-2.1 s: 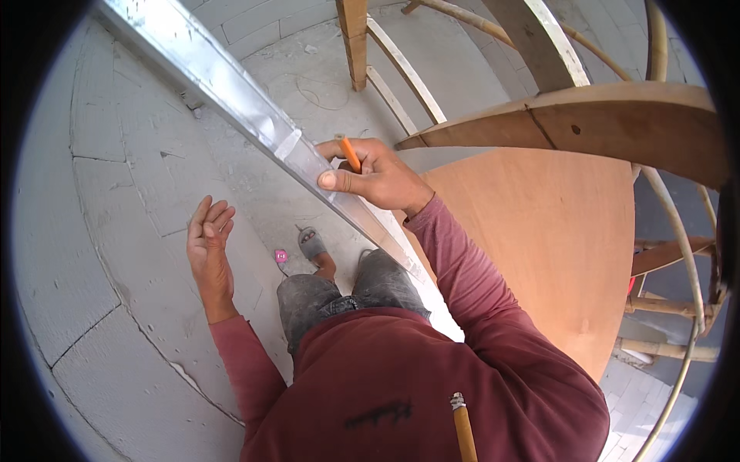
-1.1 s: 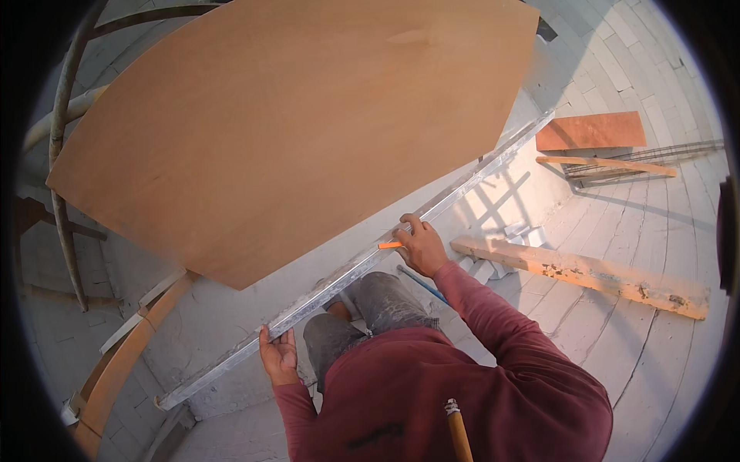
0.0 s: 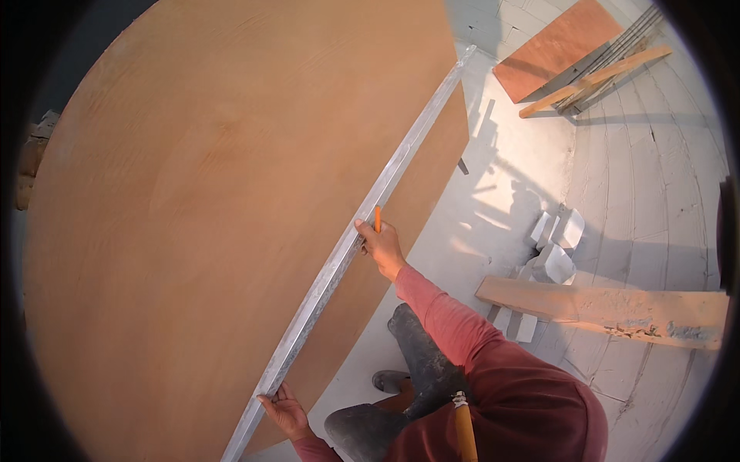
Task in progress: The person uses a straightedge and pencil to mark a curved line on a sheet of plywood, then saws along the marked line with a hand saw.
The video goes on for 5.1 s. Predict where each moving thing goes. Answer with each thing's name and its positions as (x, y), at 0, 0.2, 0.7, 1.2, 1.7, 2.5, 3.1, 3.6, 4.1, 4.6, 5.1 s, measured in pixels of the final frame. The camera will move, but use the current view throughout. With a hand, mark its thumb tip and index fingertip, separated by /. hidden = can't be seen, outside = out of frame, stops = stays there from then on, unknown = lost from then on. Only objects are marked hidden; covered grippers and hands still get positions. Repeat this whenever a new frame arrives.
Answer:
long silver metal straightedge: (328, 281) (319, 254) (305, 254) (302, 254) (298, 251) (297, 252) (263, 304) (262, 286) (267, 307) (288, 282) (289, 278)
orange pencil: (378, 221) (359, 207) (353, 197) (352, 196) (350, 198) (347, 191) (363, 169) (366, 144) (358, 172) (342, 201) (346, 215)
left hand: (257, 399)/(260, 381) (254, 379)/(257, 363) (246, 371)/(244, 357) (245, 371)/(242, 356) (243, 372)/(235, 355) (247, 371)/(243, 357) (249, 377)/(252, 358) (248, 374)/(250, 355) (246, 384)/(248, 366) (236, 405)/(231, 387) (229, 406)/(223, 389)
right hand: (358, 221)/(363, 235) (343, 209)/(353, 225) (335, 200)/(345, 214) (333, 200)/(345, 213) (332, 201)/(345, 215) (329, 196)/(342, 206) (345, 173)/(341, 176) (345, 177)/(341, 152) (345, 173)/(339, 177) (327, 211)/(328, 214) (325, 222)/(330, 227)

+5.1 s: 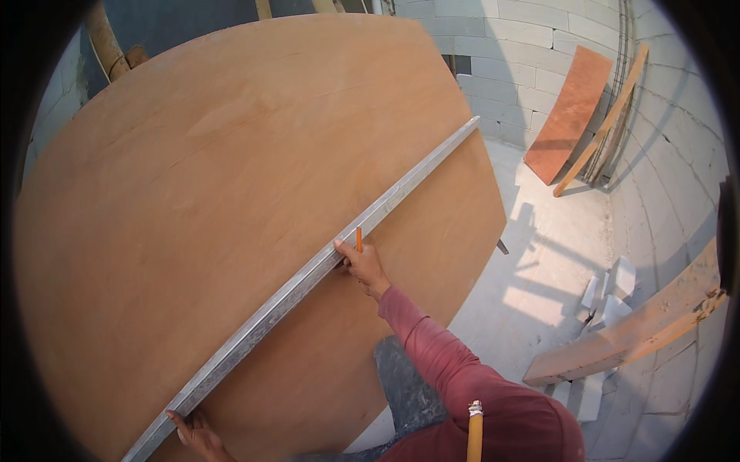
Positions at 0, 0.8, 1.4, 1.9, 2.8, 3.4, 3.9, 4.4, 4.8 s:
long silver metal straightedge: (287, 298) (291, 292) (300, 291) (237, 352) (238, 357) (249, 348) (244, 352) (241, 355) (240, 359)
orange pencil: (360, 240) (360, 240) (373, 239) (400, 236) (384, 210) hidden hidden hidden hidden
left hand: (165, 415)/(175, 406) (166, 414)/(172, 407) (170, 408)/(177, 401) (170, 413)/(176, 405) (174, 417)/(189, 424) (186, 416)/(202, 420) (183, 420)/(200, 423) (183, 418)/(204, 428) (185, 425)/(204, 427)
right hand: (336, 241)/(343, 254) (339, 240)/(347, 256) (353, 240)/(358, 258) (377, 230)/(372, 235) (356, 227)/(354, 213) (376, 225)/(368, 214) (375, 221)/(366, 215) (374, 220)/(366, 217) (372, 228)/(361, 220)

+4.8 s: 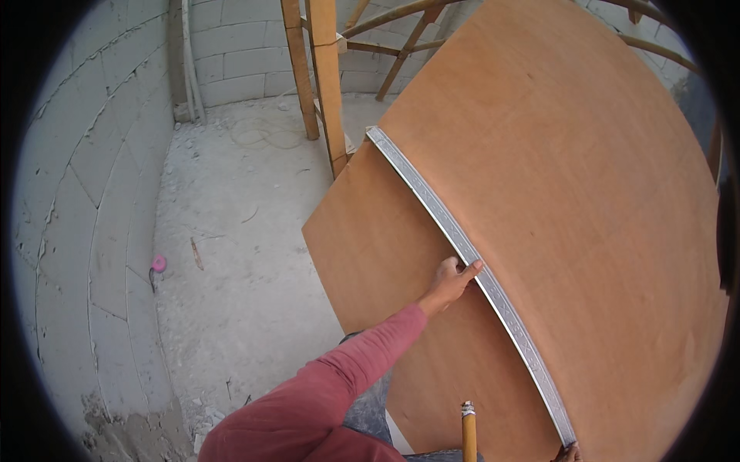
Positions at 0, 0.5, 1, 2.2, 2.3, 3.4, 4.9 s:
long silver metal straightedge: (517, 330) (518, 336) (519, 334) (529, 327) (529, 327) (526, 325) (540, 349)
orange pencil: hidden hidden hidden outside outside outside (566, 451)
left hand: (480, 260)/(463, 272) (480, 261)/(468, 272) (477, 255)/(472, 264) (484, 255)/(469, 267) (484, 255)/(469, 267) (482, 251)/(465, 263) (418, 208)/(434, 198)
right hand: (568, 448)/(578, 440) (565, 452)/(576, 444) (555, 457)/(568, 450) (585, 448)/(575, 444) (585, 448)/(575, 443) (583, 450)/(573, 443) (578, 444)/(557, 445)

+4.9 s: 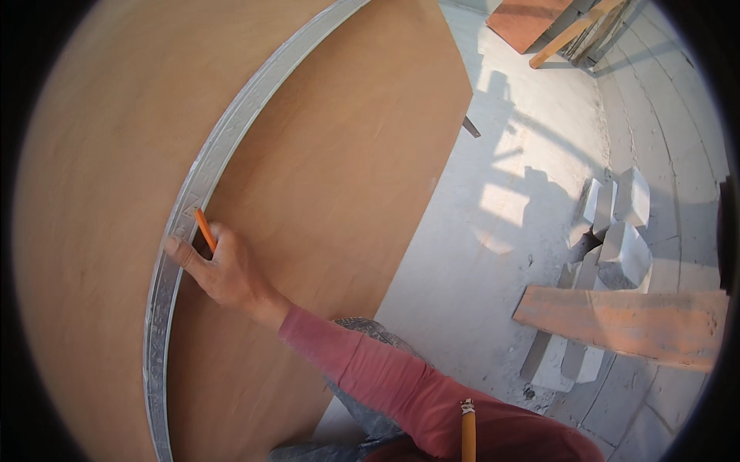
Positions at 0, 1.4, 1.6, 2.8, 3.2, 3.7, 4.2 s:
long silver metal straightedge: (157, 335) (169, 416) (169, 442) outside (169, 457) (170, 454) (170, 421)
orange pencil: (206, 231) outside outside outside outside outside (149, 438)
left hand: outside outside/(180, 461) outside (171, 457)/(169, 455) (169, 456)/(174, 451) outside outside
right hand: (168, 245)/(209, 261) outside outside outside outside outside (147, 434)/(144, 438)

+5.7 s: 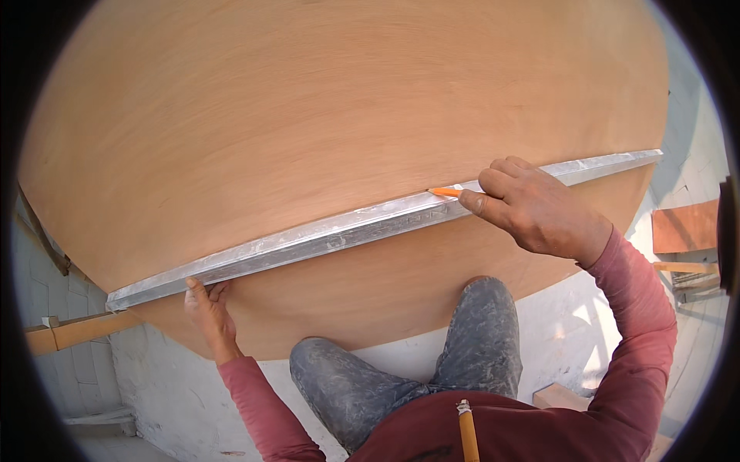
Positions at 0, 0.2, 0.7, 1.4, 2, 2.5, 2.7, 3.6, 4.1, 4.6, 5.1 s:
long silver metal straightedge: (399, 215) (412, 212) (394, 207) (418, 203) (438, 199) (436, 199) (436, 200) (432, 195) (439, 198) (433, 193) (399, 205)
orange pencil: (453, 193) (509, 175) (464, 183) (468, 180) (511, 176) (618, 160) (623, 157) (575, 255) (615, 257) (664, 179) (665, 153)
left hand: (189, 275)/(207, 271) (184, 278)/(201, 272) (182, 277)/(198, 271) (441, 251)/(441, 212) (429, 255)/(442, 211) (422, 259)/(439, 213) (422, 261)/(440, 213) (441, 251)/(450, 210) (446, 247)/(454, 207) (411, 256)/(427, 207) (383, 280)/(370, 222)
right hand: (496, 210)/(475, 196) (546, 204)/(530, 184) (489, 198)/(471, 187) (494, 195)/(475, 185) (532, 191)/(531, 186) (633, 177)/(627, 170) (636, 171)/(631, 164) (588, 276)/(586, 265) (621, 269)/(618, 258) (669, 188)/(669, 183) (668, 155)/(668, 151)

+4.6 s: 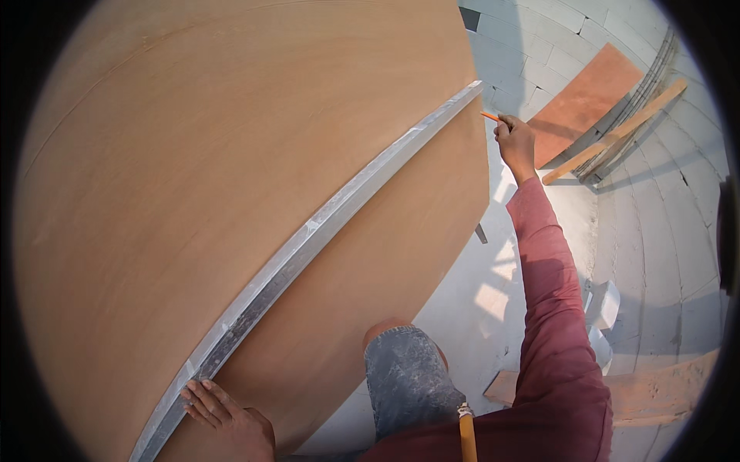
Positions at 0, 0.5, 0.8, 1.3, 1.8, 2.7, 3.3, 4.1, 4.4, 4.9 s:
long silver metal straightedge: (210, 352) (209, 361) (205, 373) (207, 373) (201, 366) (206, 351) (262, 402) (224, 419) outside outside
orange pencil: (494, 118) (489, 81) (484, 79) (481, 79) (457, 100) (406, 238) (474, 242) (363, 242) (273, 359) hidden
left hand: (231, 409)/(204, 377) (230, 432)/(184, 405) (224, 431)/(190, 409) (219, 436)/(189, 403) (224, 429)/(193, 392) (217, 398)/(186, 386) (252, 429)/(232, 424) (240, 441)/outside (226, 442)/(236, 424) outside
right hand: (505, 123)/(504, 116) (494, 81)/(492, 76) (487, 79)/(486, 76) (482, 79)/(481, 79) (465, 98)/(459, 101) (412, 239)/(408, 238) (489, 211)/(478, 227) (359, 267)/(357, 246) (293, 380)/(269, 361) (247, 437)/(217, 414)

